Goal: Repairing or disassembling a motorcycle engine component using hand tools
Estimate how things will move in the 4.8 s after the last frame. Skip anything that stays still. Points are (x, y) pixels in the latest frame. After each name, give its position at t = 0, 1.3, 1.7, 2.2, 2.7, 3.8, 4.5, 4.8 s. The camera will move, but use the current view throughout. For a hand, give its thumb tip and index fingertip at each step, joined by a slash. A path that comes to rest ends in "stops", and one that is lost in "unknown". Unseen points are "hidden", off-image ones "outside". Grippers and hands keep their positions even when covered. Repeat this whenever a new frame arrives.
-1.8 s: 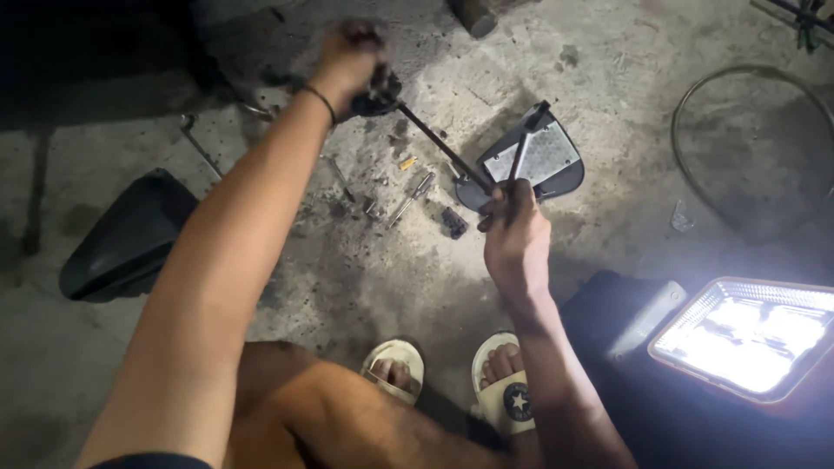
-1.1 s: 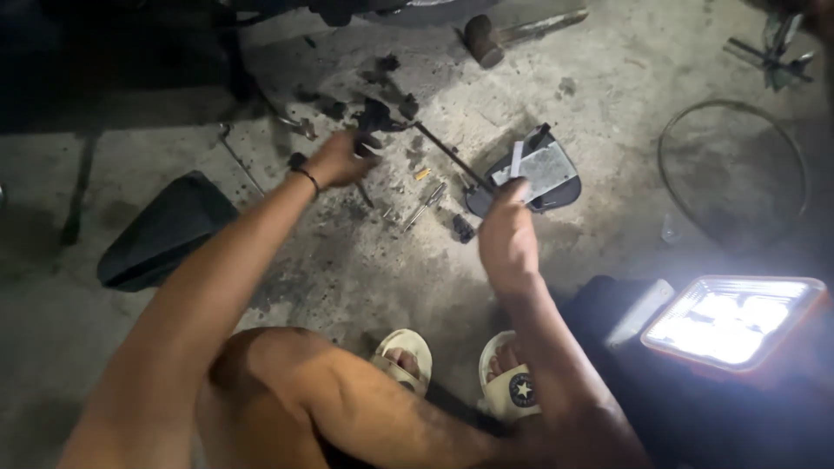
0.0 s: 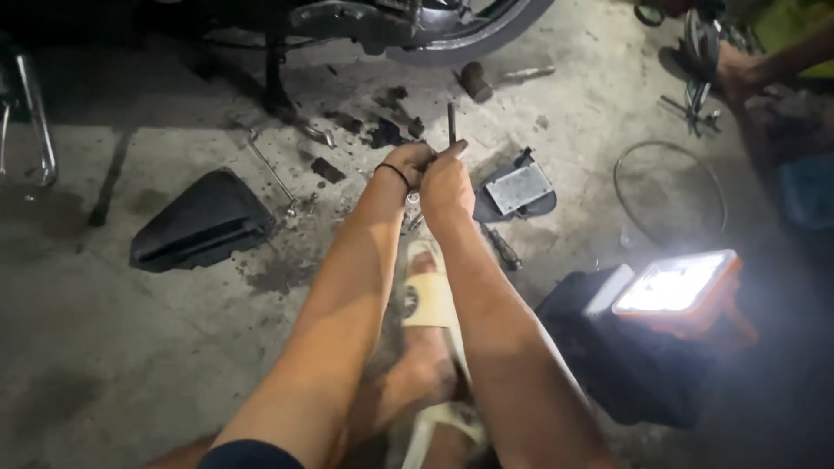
T-handle socket wrench: (452, 135) (465, 98) (451, 101) (412, 120) (380, 121) (360, 124) (358, 122) (363, 114)
left hand: (451, 158)/(447, 160) (472, 104)/(466, 107) (450, 102)/(445, 100) (394, 87)/(399, 91) (367, 69)/(368, 69) (363, 50)/(359, 58) (357, 47)/(360, 48) (358, 46)/(360, 43)
right hand: (434, 165)/(469, 147) (466, 127)/(471, 113) (457, 120)/(465, 119) (401, 137)/(416, 128) (379, 155)/(380, 143) (345, 147)/(348, 138) (350, 162)/(355, 143) (362, 172)/(366, 149)

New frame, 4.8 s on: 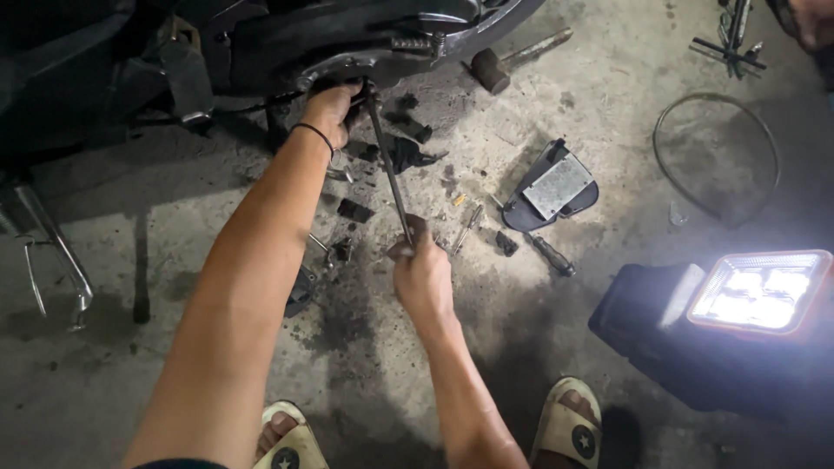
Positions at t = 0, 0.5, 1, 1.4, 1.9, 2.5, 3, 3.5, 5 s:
left hand: (362, 83)/(364, 81) (362, 84)/(360, 84) (359, 86)/(356, 84) (359, 85)/(360, 87) (354, 81)/(354, 87) (362, 87)/(359, 90) (386, 141)/(367, 118) (403, 170)/(389, 151) (395, 169)/(382, 149)
right hand: (412, 254)/(409, 225) (402, 241)/(402, 228) (406, 239)/(403, 228) (413, 236)/(416, 219) (398, 236)/(392, 221) (418, 234)/(417, 218) (397, 243)/(397, 223) (418, 262)/(429, 236) (405, 233)/(419, 226)

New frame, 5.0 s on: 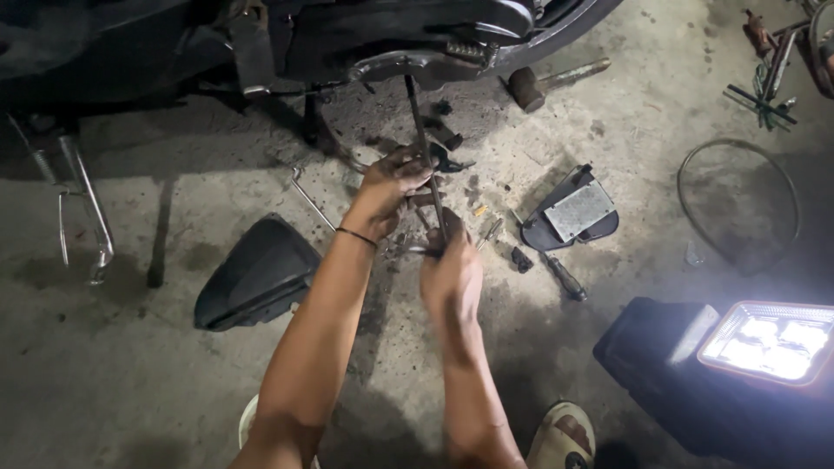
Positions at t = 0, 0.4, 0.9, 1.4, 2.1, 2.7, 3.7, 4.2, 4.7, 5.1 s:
left hand: (429, 172)/(417, 151) (418, 169)/(402, 150) (426, 168)/(414, 148) (417, 166)/(401, 147) (431, 164)/(417, 143) (398, 178)/(386, 157) (418, 174)/(399, 147) (416, 173)/(400, 147) (424, 170)/(408, 141) (426, 170)/(411, 140)
right hand: (431, 234)/(444, 230) (431, 234)/(427, 226) (428, 248)/(441, 235) (431, 228)/(428, 225) (430, 233)/(441, 218) (428, 232)/(431, 216) (426, 236)/(426, 219) (430, 238)/(430, 220) (435, 242)/(434, 221) (428, 249)/(434, 232)

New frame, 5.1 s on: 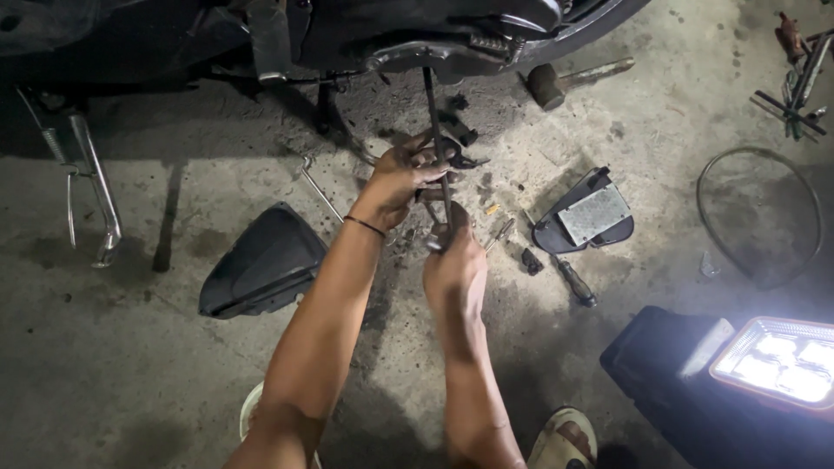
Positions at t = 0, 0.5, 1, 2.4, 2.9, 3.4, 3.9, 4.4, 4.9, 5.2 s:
left hand: (441, 167)/(427, 135) (440, 163)/(420, 133) (441, 162)/(427, 135) (433, 151)/(423, 143) (432, 126)/(421, 119) (436, 125)/(428, 117) (431, 129)/(429, 123) (451, 122)/(430, 129) (439, 123)/(435, 123) (432, 126)/(429, 125)
right hand: (440, 248)/(446, 231) (449, 225)/(439, 210) (440, 239)/(444, 211) (439, 242)/(445, 214) (443, 231)/(447, 210) (438, 236)/(441, 215) (441, 234)/(446, 212) (446, 221)/(441, 214) (431, 223)/(439, 205) (429, 233)/(439, 228)

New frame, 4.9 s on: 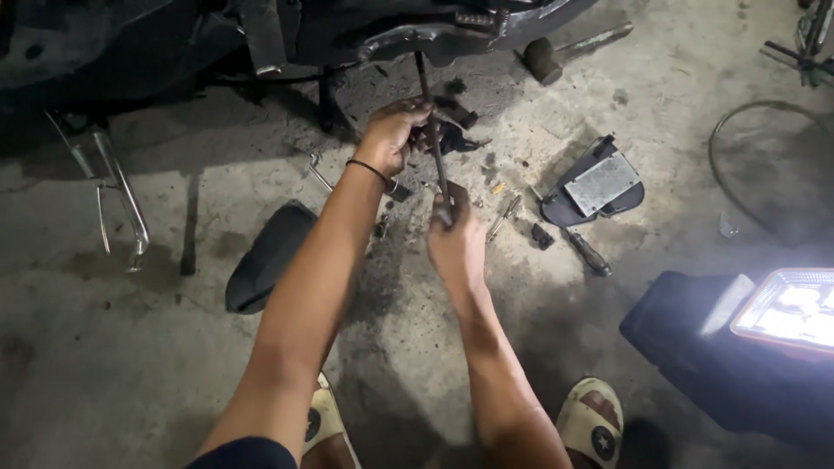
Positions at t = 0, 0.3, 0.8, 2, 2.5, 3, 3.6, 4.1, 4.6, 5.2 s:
right hand: (433, 202)/(439, 184) (433, 213)/(442, 207) (432, 196)/(438, 184) (445, 195)/(450, 181) (444, 192)/(447, 173) (438, 199)/(445, 176) (434, 201)/(442, 179) (444, 200)/(443, 184) (437, 183)/(443, 193) (436, 217)/(441, 208)

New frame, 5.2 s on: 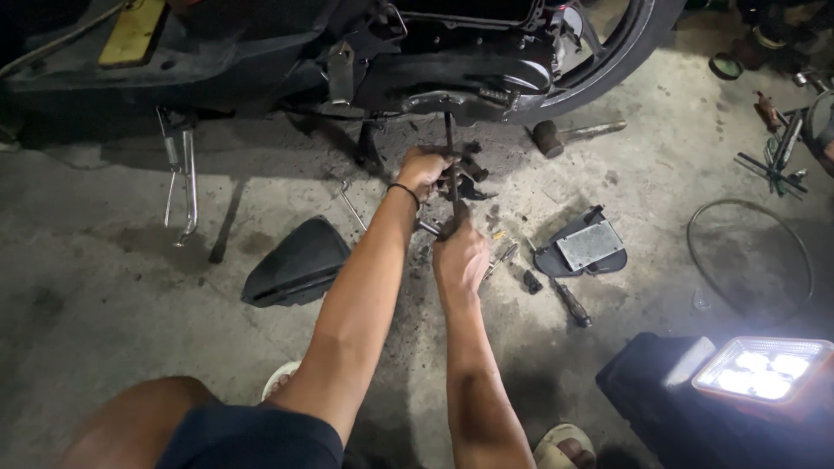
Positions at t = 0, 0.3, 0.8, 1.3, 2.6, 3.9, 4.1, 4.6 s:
left hand: (458, 160)/(452, 164) (462, 160)/(452, 157) (461, 157)/(450, 155) (465, 161)/(456, 162) (469, 158)/(452, 156) (463, 155)/(457, 144) (464, 159)/(460, 149) (468, 159)/(455, 155)
right hand: (450, 234)/(455, 228) (456, 213)/(455, 207) (463, 213)/(470, 206) (457, 218)/(465, 206) (461, 209)/(460, 204) (460, 218)/(465, 206) (461, 226)/(463, 218) (462, 208)/(463, 202)

